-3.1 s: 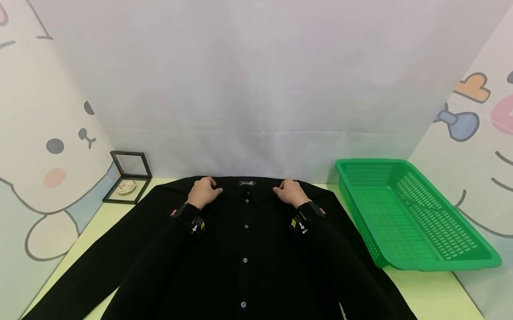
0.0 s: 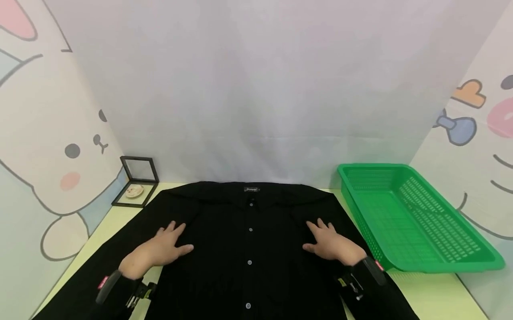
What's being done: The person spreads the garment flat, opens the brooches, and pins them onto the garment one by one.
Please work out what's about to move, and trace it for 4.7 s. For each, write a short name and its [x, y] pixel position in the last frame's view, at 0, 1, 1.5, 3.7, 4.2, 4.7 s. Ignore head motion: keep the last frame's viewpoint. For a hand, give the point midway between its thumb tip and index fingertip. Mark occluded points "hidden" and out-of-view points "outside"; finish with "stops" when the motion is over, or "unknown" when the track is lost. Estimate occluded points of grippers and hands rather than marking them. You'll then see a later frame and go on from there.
left hand: [194, 235] [222, 254] [220, 262] [132, 288] [175, 234] [203, 216]
right hand: [308, 232] [300, 254] [301, 261] [351, 291] [321, 244] [301, 221]

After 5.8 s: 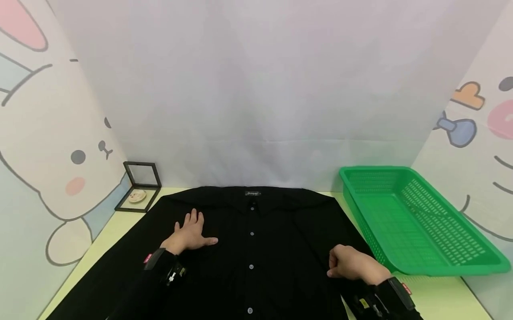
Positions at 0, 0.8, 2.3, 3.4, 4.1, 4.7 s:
left hand: [212, 225] [236, 234] [235, 255] [193, 204] [162, 184] [149, 200]
right hand: [332, 270] [296, 229] [289, 248] [278, 243] [279, 242] [277, 246]

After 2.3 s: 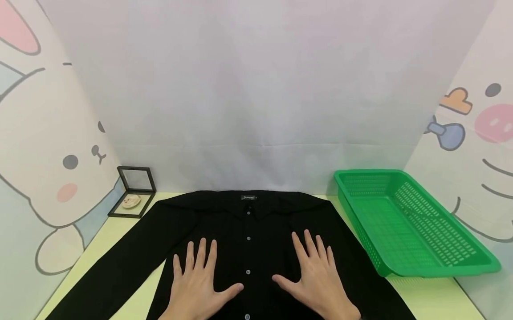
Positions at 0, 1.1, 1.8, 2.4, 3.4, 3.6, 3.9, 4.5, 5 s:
round cream pin brooch: [131, 201] [131, 201] hidden hidden [127, 200] [130, 205] [161, 203] [245, 218] [260, 225]
left hand: [232, 260] [189, 209] [157, 189] [144, 205] [125, 208] [128, 211] [161, 205] [244, 218] [260, 224]
right hand: [286, 252] [275, 247] [276, 246] [274, 250] [281, 252] [280, 252] [277, 247] [270, 232] [269, 226]

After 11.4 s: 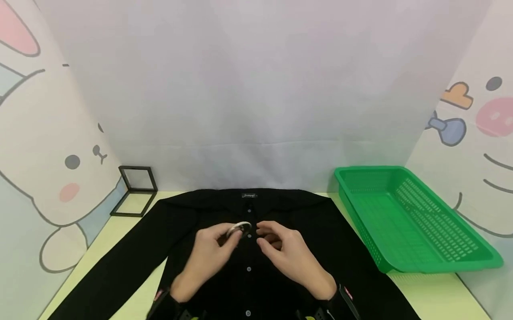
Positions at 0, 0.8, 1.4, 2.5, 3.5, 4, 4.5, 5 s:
round cream pin brooch: [240, 229] [190, 202] [205, 211] [214, 217] stops
black button-up shirt: [248, 258] [248, 258] [242, 257] [237, 257] stops
left hand: [243, 232] [196, 207] [210, 213] [221, 218] stops
right hand: [258, 232] [245, 216] [224, 221] stops

